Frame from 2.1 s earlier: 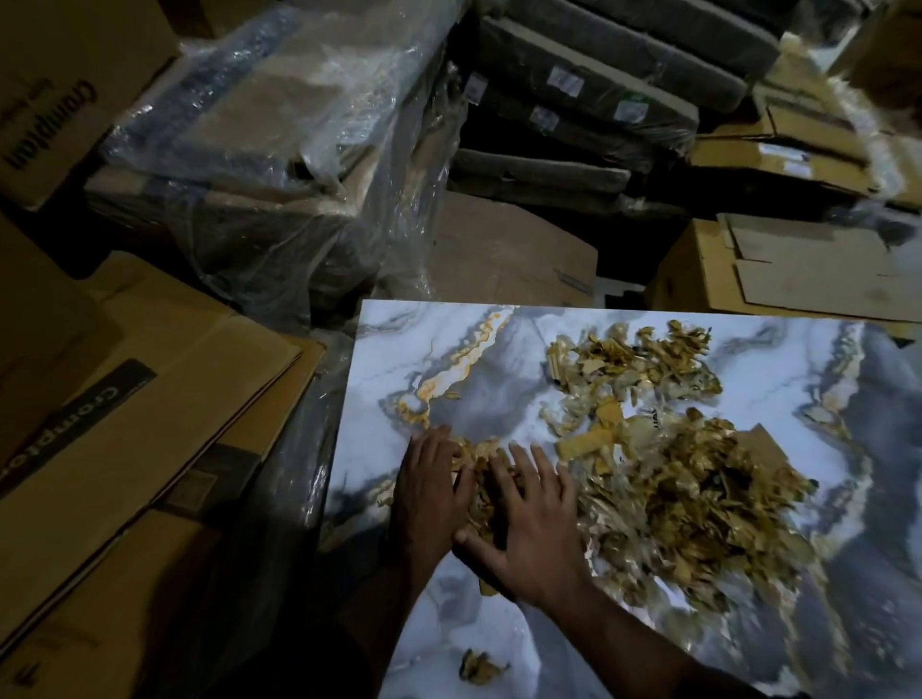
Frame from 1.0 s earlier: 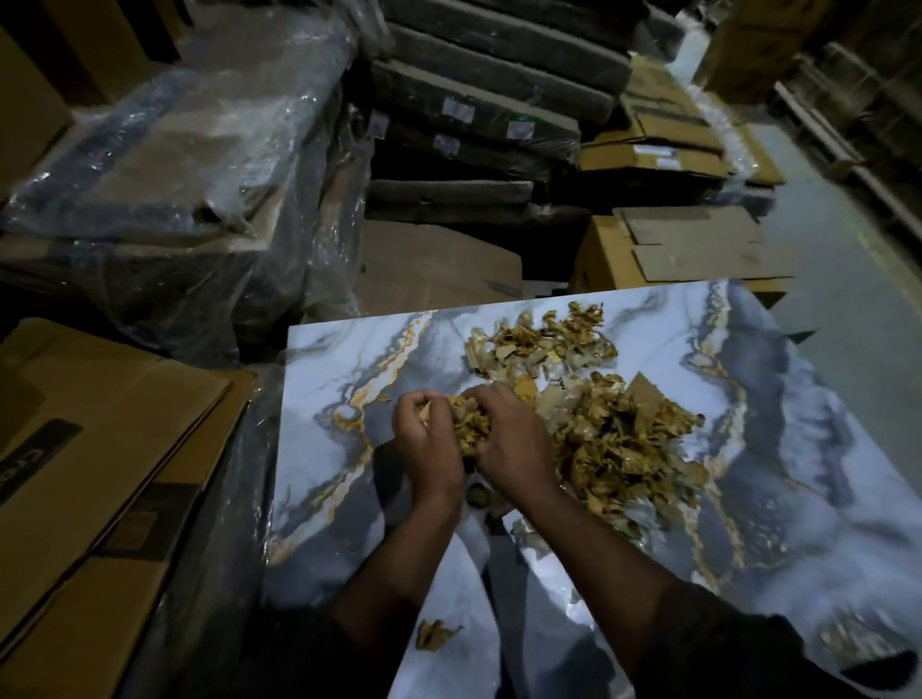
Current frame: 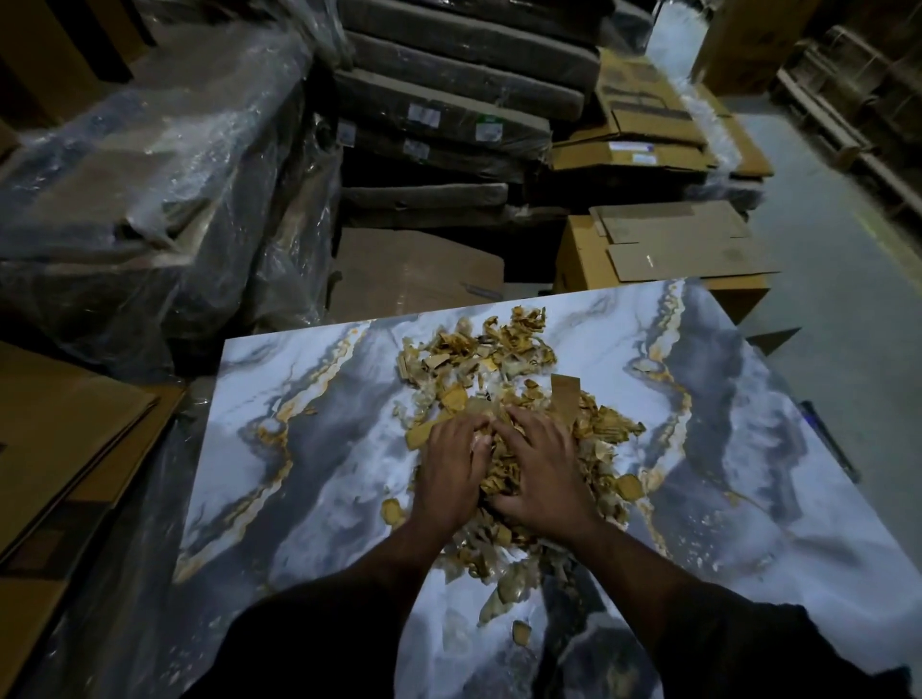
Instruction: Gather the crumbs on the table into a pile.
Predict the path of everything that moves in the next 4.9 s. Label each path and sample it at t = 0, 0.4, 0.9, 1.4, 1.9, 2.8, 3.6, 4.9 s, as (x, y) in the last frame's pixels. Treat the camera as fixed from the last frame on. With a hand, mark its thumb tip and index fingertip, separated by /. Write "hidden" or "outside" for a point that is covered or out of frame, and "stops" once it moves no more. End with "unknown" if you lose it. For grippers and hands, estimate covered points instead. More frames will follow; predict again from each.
pile of cardboard and tape crumbs: (504, 454) (503, 450) (503, 454) (502, 462) (505, 463) (505, 463) (505, 463) (523, 461)
left hand: (484, 434)/(488, 419) (462, 417)/(473, 404) (461, 434)/(467, 419) (444, 443)/(440, 429) (393, 554)/(381, 543) (449, 626)/(455, 578) (424, 358)/(400, 342) (483, 340)/(466, 352)
right hand: (486, 493)/(494, 417) (483, 493)/(499, 406) (498, 470)/(510, 432) (513, 469)/(530, 425) (527, 534)/(555, 502) (461, 622)/(474, 592) (591, 324)/(599, 310) (482, 365)/(481, 348)

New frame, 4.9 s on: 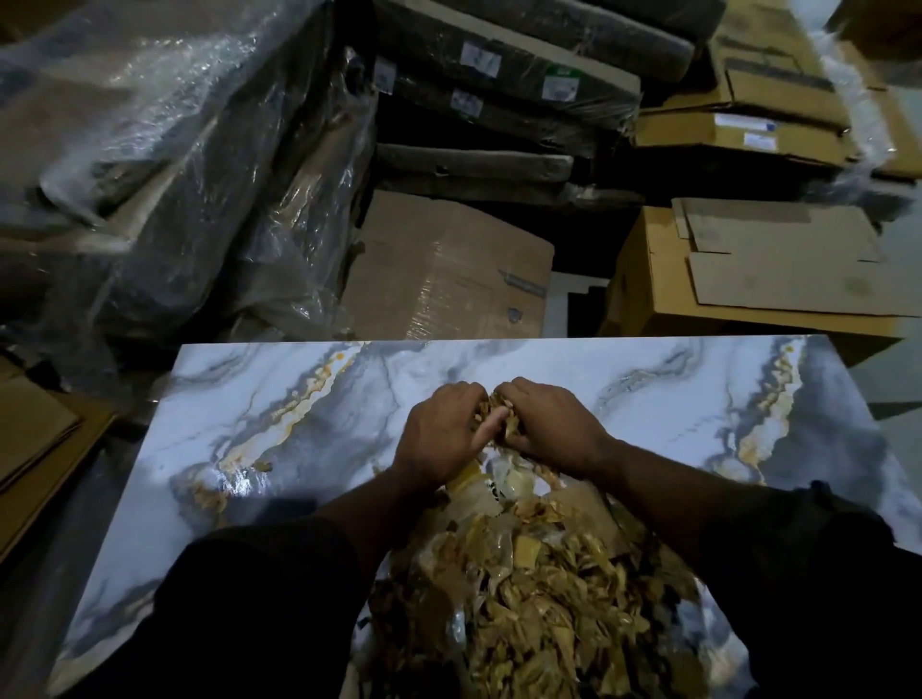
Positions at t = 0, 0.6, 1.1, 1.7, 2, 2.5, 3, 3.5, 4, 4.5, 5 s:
pile of cardboard and tape crumbs: (533, 576) (507, 671) (494, 679) (484, 695) outside outside outside outside outside (531, 690) (523, 683)
left hand: (502, 404)/(477, 412) (501, 338)/(482, 386) (499, 561)/(488, 569) (461, 558)/(474, 540) (437, 601)/(455, 528) (443, 617)/(441, 531) (373, 622)/(363, 534) (397, 645)/(384, 562) (356, 621)/(348, 554) (438, 467)/(453, 468) (486, 432)/(497, 462)
right hand: (496, 432)/(499, 407) (494, 399)/(511, 399) (505, 595)/(531, 555) (468, 626)/(505, 541) (479, 676)/(531, 568) outside/(581, 587) outside/(671, 620) outside/(699, 651) (721, 691)/(736, 648) (651, 512)/(631, 504) (540, 422)/(543, 446)

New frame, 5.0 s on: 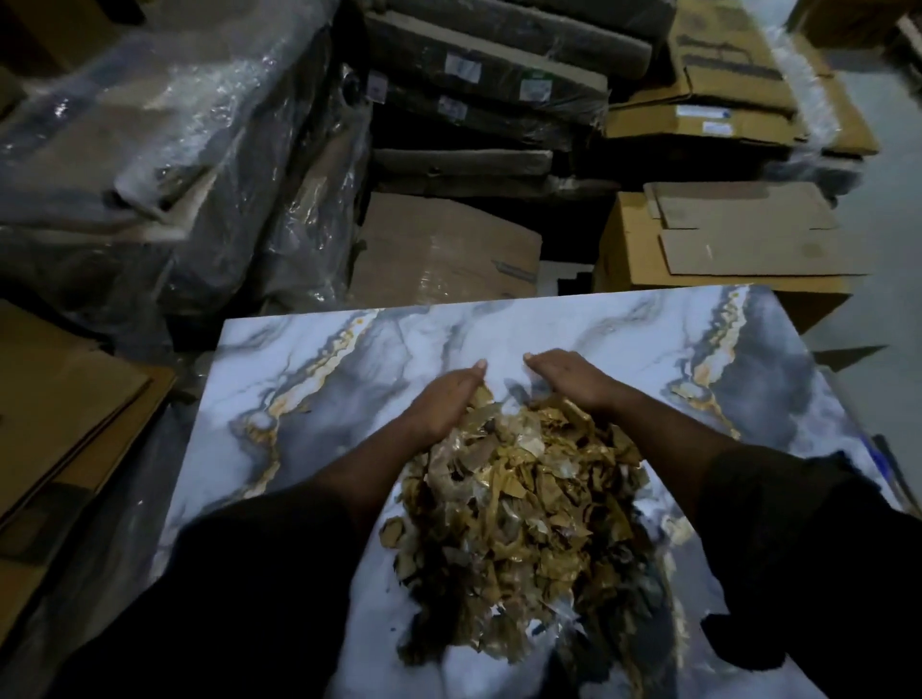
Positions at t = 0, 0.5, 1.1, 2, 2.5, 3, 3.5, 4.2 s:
pile of cardboard and tape crumbs: (519, 512) (459, 528) (459, 528) (498, 541) (507, 548) (528, 542) (519, 523) (523, 519)
left hand: (484, 363)/(495, 390) (396, 389)/(407, 386) (275, 478)/(277, 456) (397, 576)/(407, 559) (393, 563)/(405, 560) (498, 463)/(474, 418) (488, 474)/(482, 464) (510, 415)/(516, 414)
right hand: (528, 354)/(532, 379) (496, 332)/(512, 366) (286, 430)/(300, 439) (420, 636)/(421, 599) (467, 628)/(458, 588) (569, 444)/(592, 405) (492, 544)/(510, 458) (539, 451)/(497, 428)

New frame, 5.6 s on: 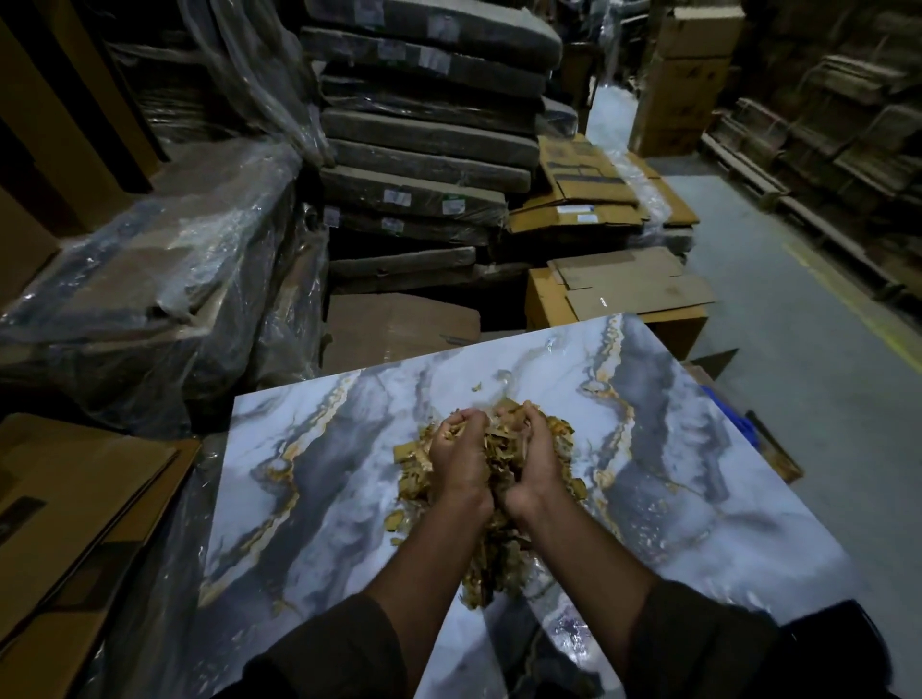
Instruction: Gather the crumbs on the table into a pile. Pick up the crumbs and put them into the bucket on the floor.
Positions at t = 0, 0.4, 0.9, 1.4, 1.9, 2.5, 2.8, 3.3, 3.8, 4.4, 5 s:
handful of crumbs: (500, 447) (518, 443) (599, 465) (757, 506) (901, 624) (817, 633) (820, 632) (782, 627) stops
left hand: (486, 416)/(484, 414) (506, 411)/(510, 413) (599, 433)/(602, 427) (828, 512)/(832, 522) outside (863, 603)/(865, 618) (856, 602)/(865, 616) outside (856, 505)/(869, 508) (528, 483)/(534, 492) (474, 448)/(446, 434)
right hand: (520, 405)/(489, 418) (515, 411)/(496, 420) (630, 438)/(593, 433) unknown

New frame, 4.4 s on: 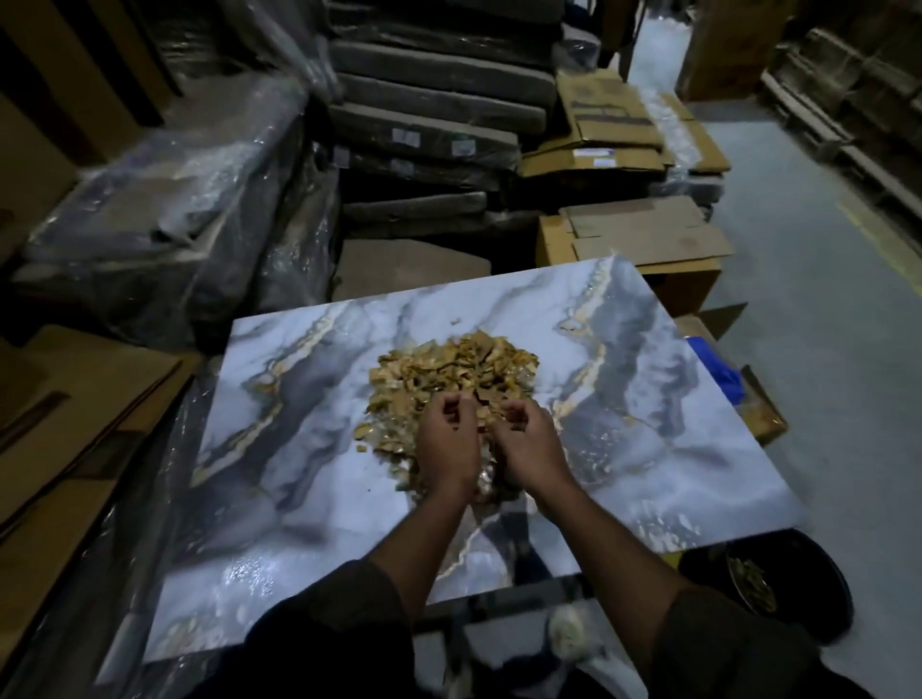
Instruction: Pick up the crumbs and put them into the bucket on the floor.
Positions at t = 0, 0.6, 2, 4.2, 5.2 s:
pile of cardboard and tape crumbs: (447, 396) (452, 419) (456, 408) stops
handful of crumbs: hidden hidden (425, 343) (593, 386) (892, 553)
left hand: (465, 393)/(470, 401) (432, 368)/(409, 354) (404, 317)/(420, 332) (583, 349)/(609, 363) (904, 520)/(900, 527)
right hand: (490, 415)/(499, 407) (431, 404)/(438, 347) (410, 338)/(413, 332) unknown

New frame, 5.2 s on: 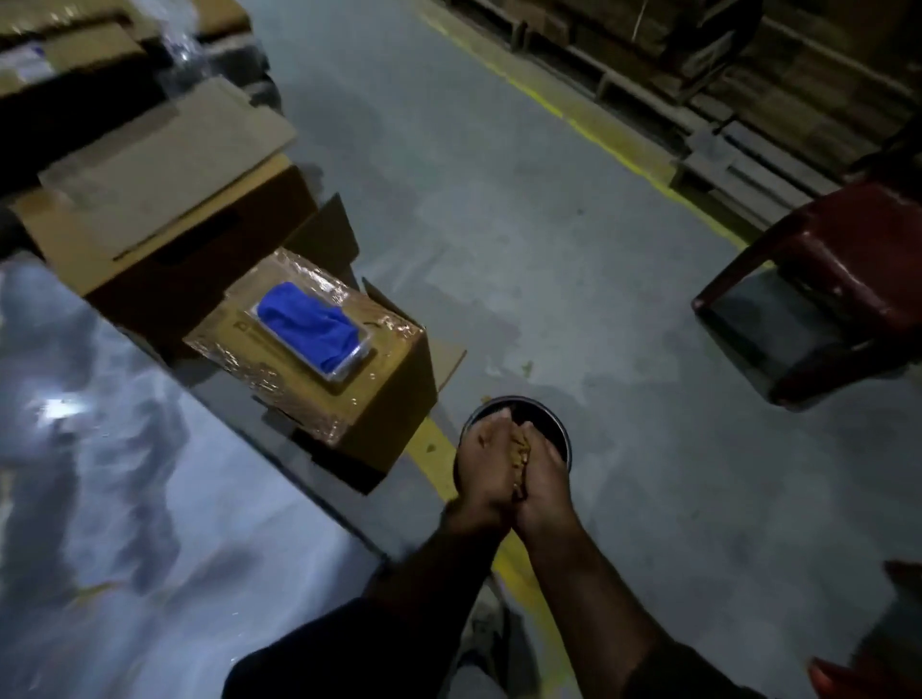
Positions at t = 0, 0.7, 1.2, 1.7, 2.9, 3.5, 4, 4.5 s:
handful of crumbs: (517, 458) (528, 451) (500, 449) hidden hidden hidden hidden hidden
left hand: (507, 419)/(511, 424) (512, 435)/(517, 446) (534, 425)/(548, 437) (434, 459)/(452, 450) outside outside outside unknown
right hand: (519, 427)/(506, 432) (550, 434)/(520, 438) (544, 420)/(523, 429) (435, 444)/(431, 446) outside outside outside outside

